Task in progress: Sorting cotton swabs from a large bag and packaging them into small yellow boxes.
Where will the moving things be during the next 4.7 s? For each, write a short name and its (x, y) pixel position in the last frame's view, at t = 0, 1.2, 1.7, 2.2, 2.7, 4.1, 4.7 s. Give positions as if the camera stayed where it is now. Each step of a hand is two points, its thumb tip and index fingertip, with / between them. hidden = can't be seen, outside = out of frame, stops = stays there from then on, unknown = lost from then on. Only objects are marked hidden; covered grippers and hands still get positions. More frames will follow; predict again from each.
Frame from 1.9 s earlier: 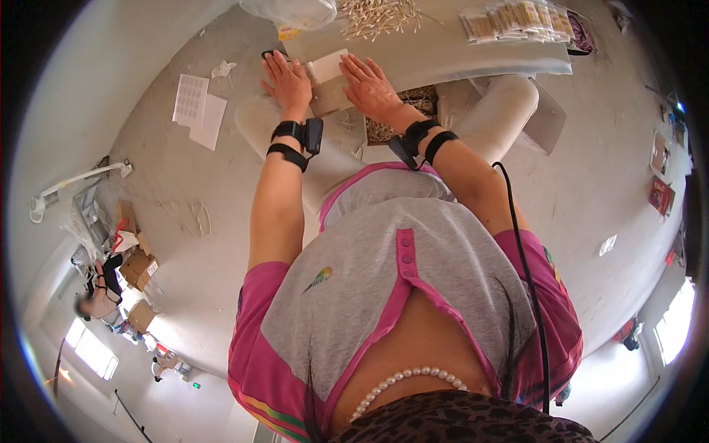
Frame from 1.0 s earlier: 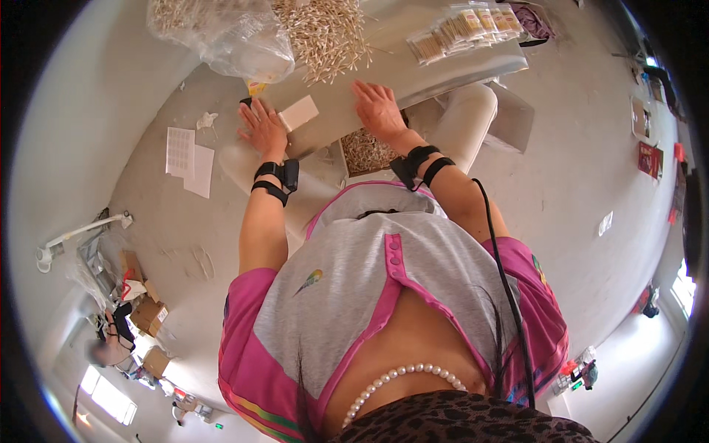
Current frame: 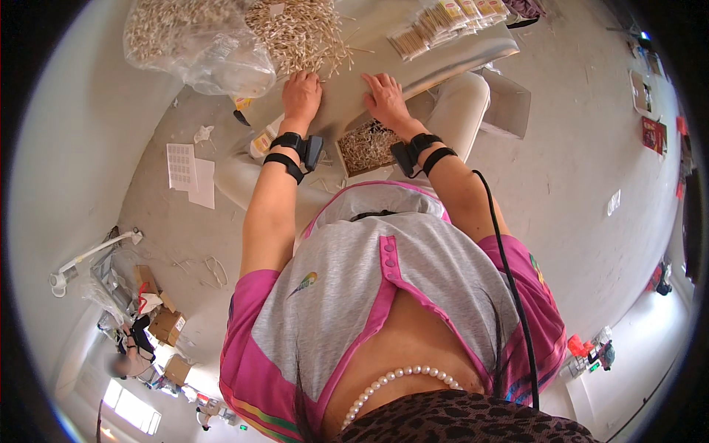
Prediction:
left hand: (318, 81)/(316, 80) (347, 150)/(346, 143) (305, 95)/(294, 91) (329, 97)/(322, 98) (321, 110)/(315, 111) (330, 138)/(330, 131) (321, 111)/(320, 108)
right hand: (369, 94)/(364, 75) (368, 97)/(361, 73) (360, 90)/(355, 87) (352, 110)/(349, 108) (351, 115)/(347, 110) (354, 112)/(346, 99) (353, 112)/(350, 101)

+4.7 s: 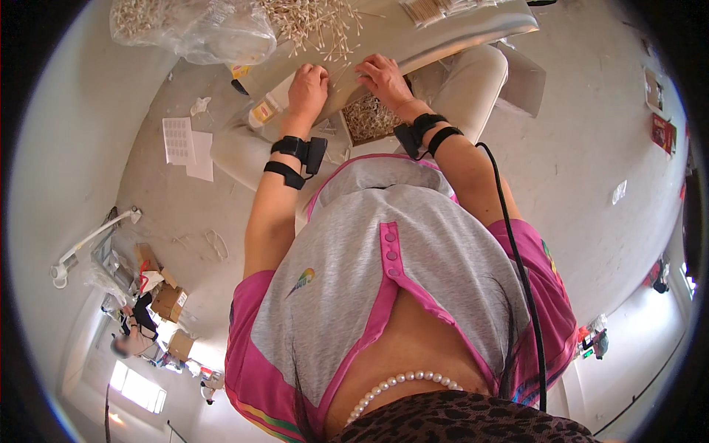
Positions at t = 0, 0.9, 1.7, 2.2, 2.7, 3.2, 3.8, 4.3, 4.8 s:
left hand: (325, 77)/(324, 74) (331, 74)/(326, 71) (320, 65)/(316, 66) (329, 74)/(326, 72) (344, 58)/(337, 57) (327, 53)/(322, 54) (324, 50)/(319, 51) (326, 63)/(321, 64) (324, 55)/(319, 55)

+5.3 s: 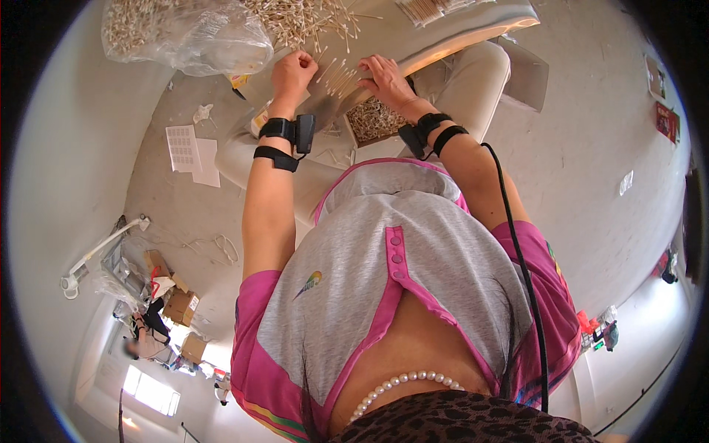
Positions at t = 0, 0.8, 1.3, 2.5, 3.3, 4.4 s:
left hand: (314, 61)/(310, 61) (315, 66)/(313, 63) (348, 51)/(338, 51) (324, 23)/(326, 20) (317, 67)/(319, 62) (364, 92)/(337, 66)

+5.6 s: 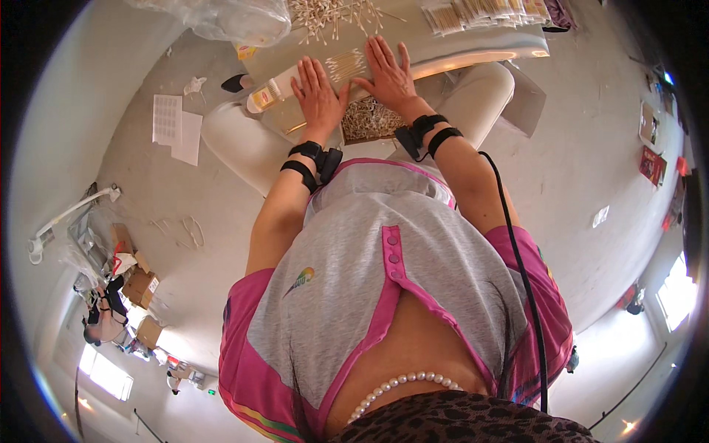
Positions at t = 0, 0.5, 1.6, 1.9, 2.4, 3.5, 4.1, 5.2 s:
small bunch of cotton swabs: (345, 65) (343, 64) (343, 64) (343, 63) (343, 62) (338, 66) (334, 70) (292, 81)

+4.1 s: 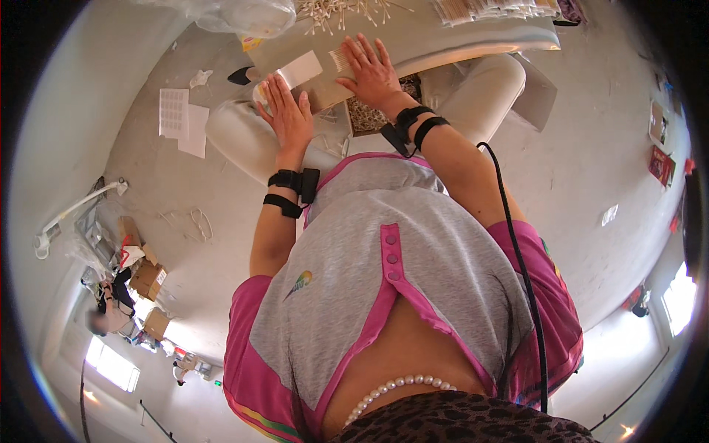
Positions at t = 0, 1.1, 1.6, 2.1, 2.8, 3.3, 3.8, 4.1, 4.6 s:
small yellow-labelled swab packet: (261, 93) (269, 84) (275, 80) (275, 82) (278, 82) (276, 83) (274, 87) (278, 85) (280, 86)
small bunch of cotton swabs: (341, 60) (298, 71) (295, 72) (290, 76) stops
left hand: (306, 93)/(277, 75) (293, 89)/(265, 76) (296, 87)/(270, 71) (294, 89)/(270, 73) (298, 90)/(271, 74) (288, 94)/(267, 74) (271, 100)/(250, 84) (263, 94)/(246, 86) (254, 88)/(268, 81)
right hand: (338, 79)/(345, 43) (308, 85)/(309, 52) (302, 88)/(307, 54) (298, 93)/(299, 59) (296, 92)/(292, 65) stops

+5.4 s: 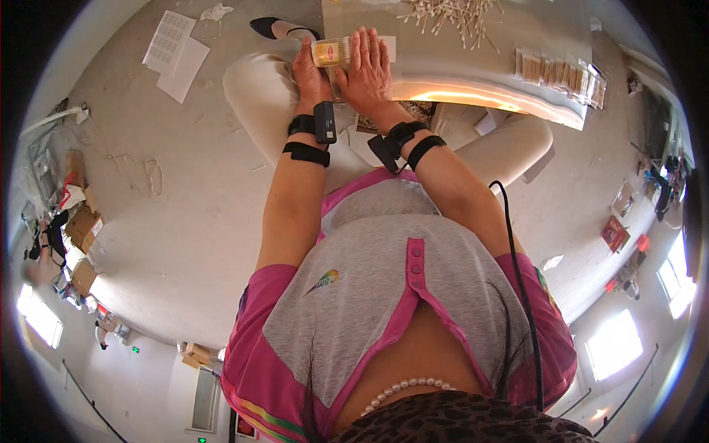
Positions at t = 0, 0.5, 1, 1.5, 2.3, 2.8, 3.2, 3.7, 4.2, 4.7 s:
right hand: (337, 68)/(358, 32) (335, 70)/(355, 32) (340, 73)/(363, 32) (330, 75)/(352, 34) (334, 79)/(353, 38) (334, 89)/(352, 50) (346, 76)/(351, 49) (351, 57)/(356, 49) (354, 52)/(359, 50) (352, 50)/(359, 44)

